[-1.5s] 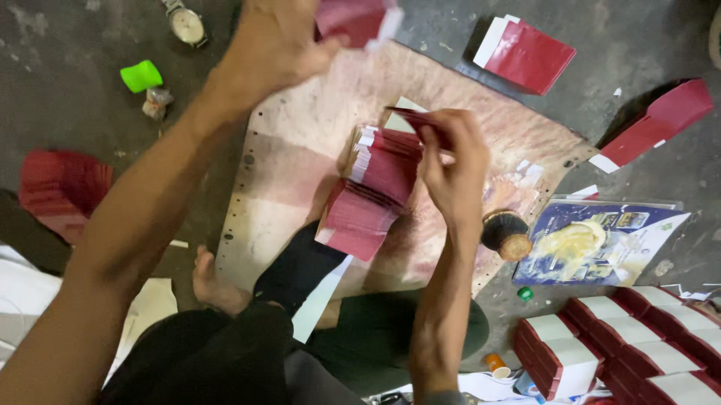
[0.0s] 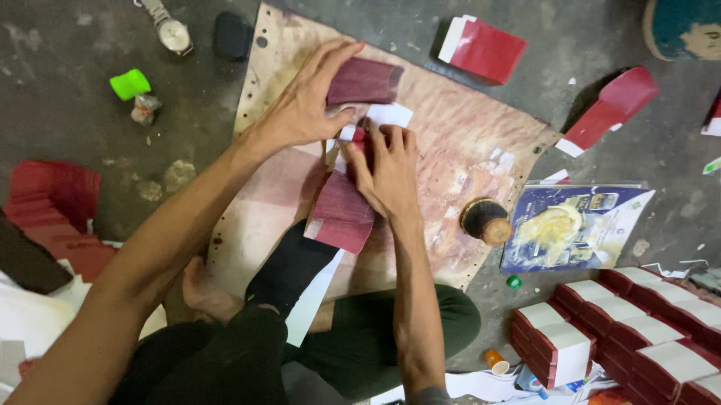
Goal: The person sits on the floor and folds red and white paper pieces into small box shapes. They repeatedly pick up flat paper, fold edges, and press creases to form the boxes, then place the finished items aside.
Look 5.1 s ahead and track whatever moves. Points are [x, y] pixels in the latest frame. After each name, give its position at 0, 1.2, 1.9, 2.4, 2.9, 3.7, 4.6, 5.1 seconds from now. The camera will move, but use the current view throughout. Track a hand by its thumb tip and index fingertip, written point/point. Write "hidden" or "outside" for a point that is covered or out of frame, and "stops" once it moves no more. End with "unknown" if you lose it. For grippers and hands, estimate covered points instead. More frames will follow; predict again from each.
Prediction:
long stack of folded red papers: [347, 200] [358, 197] [349, 207] [357, 205] [357, 205] [359, 193] [353, 197] [363, 197]
bunch of red papers with white tabs: [483, 48] [483, 48] [483, 48] [480, 44] [482, 47] [382, 135] hidden hidden
left hand: [350, 108]/[355, 49] [356, 162]/[366, 128] [364, 153]/[370, 140] [359, 161]/[358, 158] [364, 157]/[361, 127] [364, 160]/[369, 110] [359, 141]/[365, 128] [368, 138]/[369, 118]
right hand: [351, 150]/[368, 123] [353, 200]/[404, 162] [364, 190]/[406, 152] [478, 52]/outside [481, 68]/[509, 23] [330, 185]/[386, 141] [327, 198]/[379, 154] [408, 177]/[440, 137]

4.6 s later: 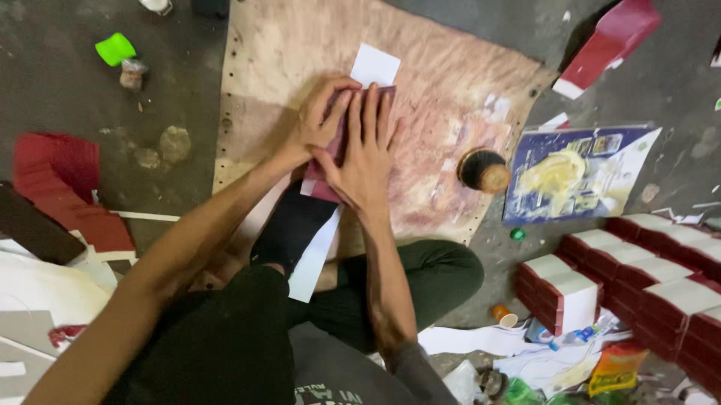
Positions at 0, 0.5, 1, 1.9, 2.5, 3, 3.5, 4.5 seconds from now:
long stack of folded red papers: [341, 146] [350, 144] [353, 142] [358, 132] [358, 129] [357, 134] [353, 142] [347, 149]
left hand: [346, 93]/[352, 80] [354, 88]/[354, 66] [356, 98]/[352, 86] [332, 122]/[332, 80] [350, 112]/[351, 82] [361, 97]/[357, 63] [360, 94]/[367, 81] [330, 114]/[342, 86]
right hand: [317, 153]/[365, 101] [395, 120]/[427, 80] [318, 207]/[329, 162] [310, 207]/[376, 173] [311, 184]/[363, 140] [424, 131]/[438, 90] [380, 145]/[410, 94] [404, 167]/[402, 116]

